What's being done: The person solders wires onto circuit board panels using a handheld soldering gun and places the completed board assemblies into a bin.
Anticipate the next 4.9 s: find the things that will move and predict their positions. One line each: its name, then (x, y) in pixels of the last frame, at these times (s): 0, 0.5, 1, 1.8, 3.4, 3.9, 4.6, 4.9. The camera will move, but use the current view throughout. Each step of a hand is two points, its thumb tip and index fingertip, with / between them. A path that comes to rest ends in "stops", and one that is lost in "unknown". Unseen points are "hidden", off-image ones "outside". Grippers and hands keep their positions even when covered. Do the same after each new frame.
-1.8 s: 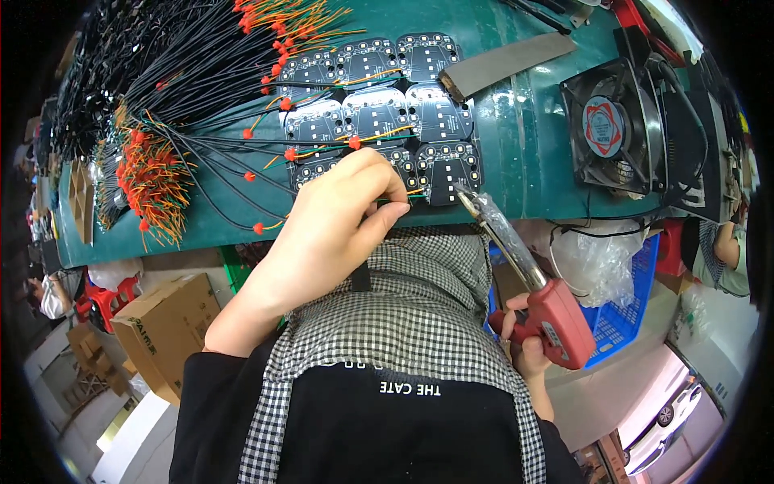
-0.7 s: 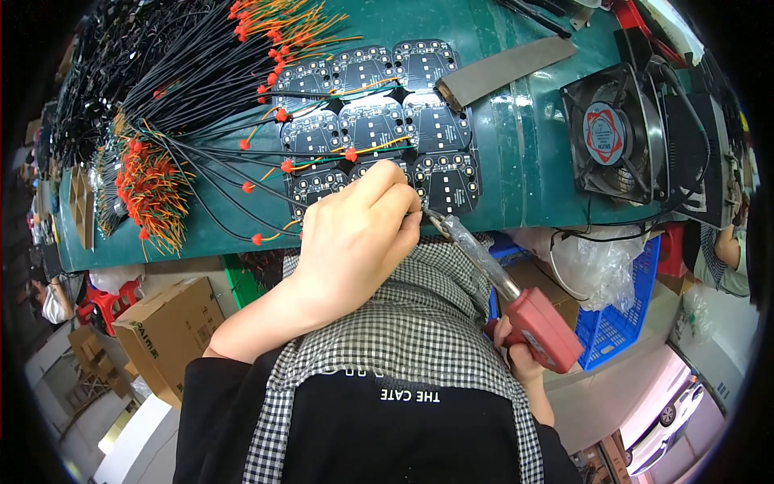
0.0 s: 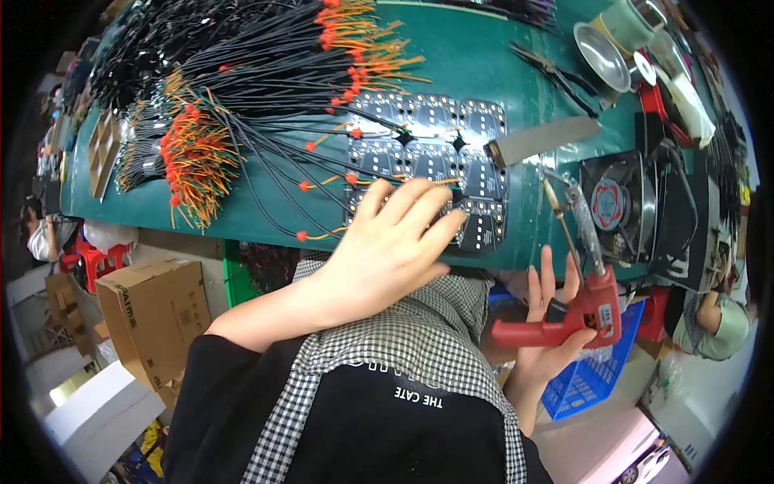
red soldering gun: (593, 302) (585, 195) (595, 202) (590, 246) (587, 270) (596, 263) (588, 270) (583, 267)
circuit board panel with attached wires: (429, 163) (429, 163) (422, 156) hidden hidden (228, 265) hidden hidden
black cable with red grommet: hidden hidden hidden hidden hidden hidden (322, 122) (285, 117)
left hand: (425, 269)/(454, 216) (319, 211)/(362, 122) (314, 163)/(337, 96) unknown
right hand: (600, 333)/(591, 265) (607, 221)/(577, 160) (617, 228)/(582, 164) (598, 280)/(589, 210) (610, 309)/(578, 246) (610, 298)/(588, 246) (599, 305)/(577, 258) (593, 303)/(567, 263)

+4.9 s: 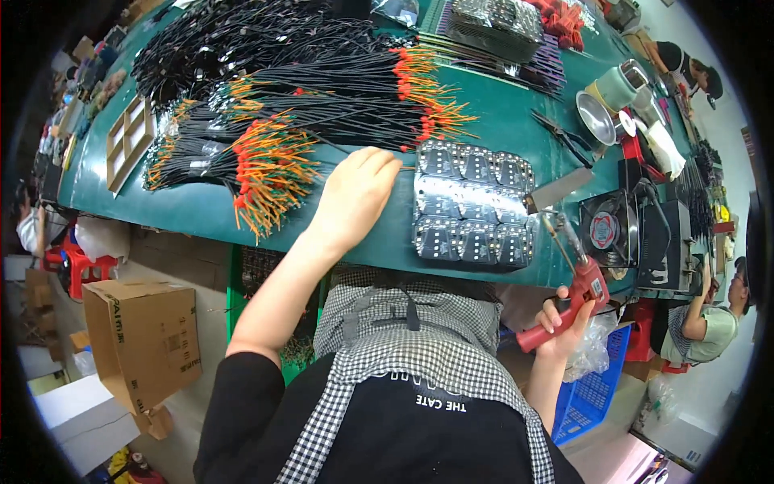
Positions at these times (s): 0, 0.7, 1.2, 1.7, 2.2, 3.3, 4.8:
red soldering gun: (585, 278) (577, 253) (567, 247) (531, 242) (524, 250) (531, 270) (516, 274)
black cable with red grommet: (339, 150) (316, 194) (310, 186) (319, 191) (322, 190) (323, 180) (326, 180)
left hand: (391, 182)/(399, 163) (403, 167)/(404, 176) (401, 167)/(399, 165) (411, 176)/(407, 173) (414, 179)/(407, 174) (412, 177)/(409, 171) (408, 176)/(407, 173)
right hand: (596, 304)/(572, 277) (594, 277)/(558, 252) (586, 273)/(550, 247) (521, 268)/(513, 246) (517, 272)/(507, 250) (503, 295)/(512, 263) (475, 306)/(500, 258)

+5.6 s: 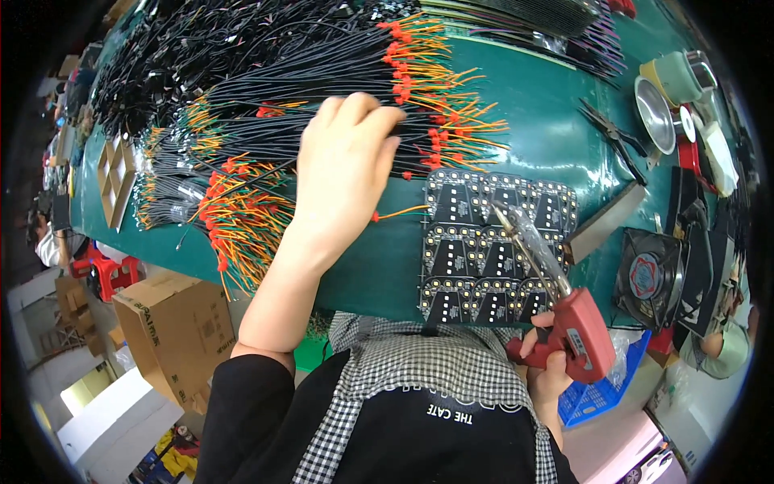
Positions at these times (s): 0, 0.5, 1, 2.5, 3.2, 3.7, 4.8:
red soldering gun: (574, 317) (600, 325) (604, 325) (611, 323) (610, 328) (611, 334) (585, 318)
black cable with red grommet: hidden (450, 126) (441, 86) hidden hidden hidden hidden
black cable with red grommet: hidden hidden hidden hidden hidden (391, 28) (354, 171)
left hand: (390, 140)/(395, 117) (439, 133)/(466, 112) (421, 99)/(429, 88) unknown
right hand: (559, 355)/(554, 306) (585, 361)/(590, 309) (593, 357)/(597, 307) (596, 349)/(601, 309) (595, 353)/(596, 319) (597, 357)/(603, 323) (570, 353)/(573, 302)

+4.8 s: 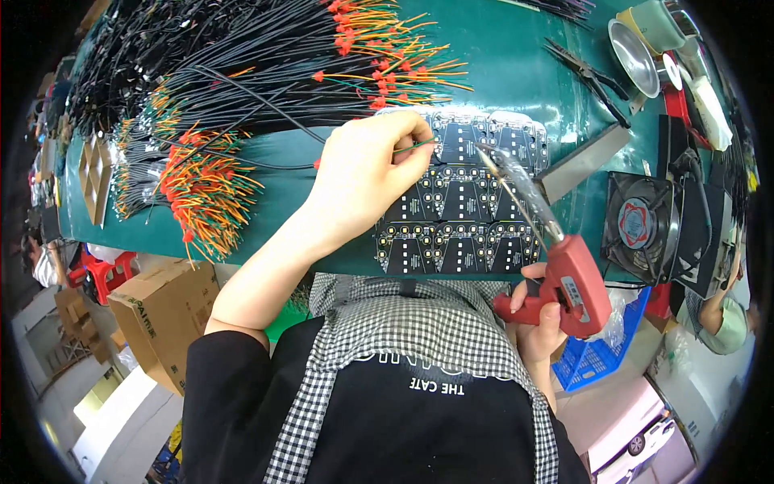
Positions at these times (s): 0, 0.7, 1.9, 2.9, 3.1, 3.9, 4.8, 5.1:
red soldering gun: (568, 269) (547, 263) (549, 268) (572, 272) (573, 273) (574, 278) (583, 279) (581, 277)
black cable with red grommet: (296, 123) (304, 128) (311, 125) (335, 141) stops
black cable with red grommet: hidden hidden hidden (350, 77) (352, 82) (346, 133) stops
left hand: (423, 154)/(421, 144) (425, 155)/(418, 150) (424, 161)/(424, 153) (349, 80)/(350, 68) (350, 74)/(349, 65) (481, 162)/(475, 154) (467, 153)/(468, 144) (475, 149)/(473, 142)
right hand: (553, 307)/(555, 252) (531, 307)/(523, 260) (537, 305)/(522, 265) (554, 311)/(548, 258) (557, 311)/(547, 259) (560, 316)/(549, 268) (567, 317)/(558, 266) (566, 312)/(559, 261)

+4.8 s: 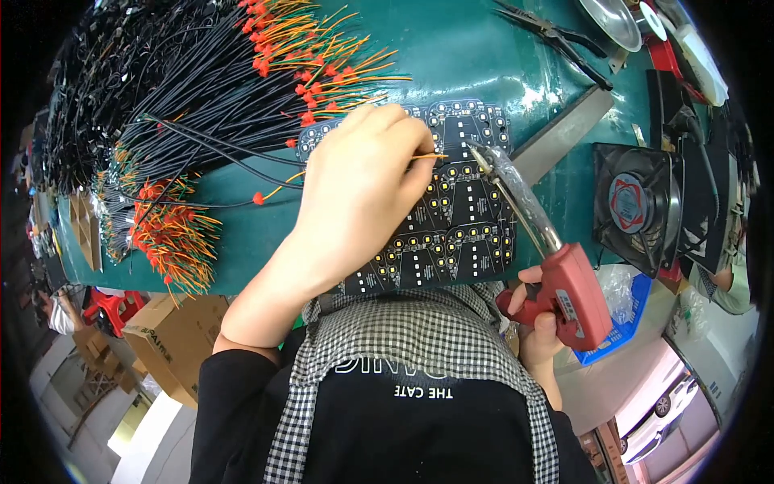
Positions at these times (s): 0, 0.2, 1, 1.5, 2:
red soldering gun: (566, 276) (563, 274) (542, 274) (585, 270) (582, 286)
black cable with red grommet: (276, 159) (273, 158) (277, 162) (343, 171) (343, 171)
black cable with red grommet: hidden hidden hidden (335, 75) (296, 145)
left hand: (409, 154)/(408, 143) (415, 149)/(411, 141) (410, 152)/(408, 145) (342, 78)/(337, 71) (428, 147)/(430, 135)
right hand: (544, 324)/(539, 259) (543, 320)/(539, 254) (512, 321)/(533, 252) (564, 312)/(560, 252) (565, 328)/(556, 263)

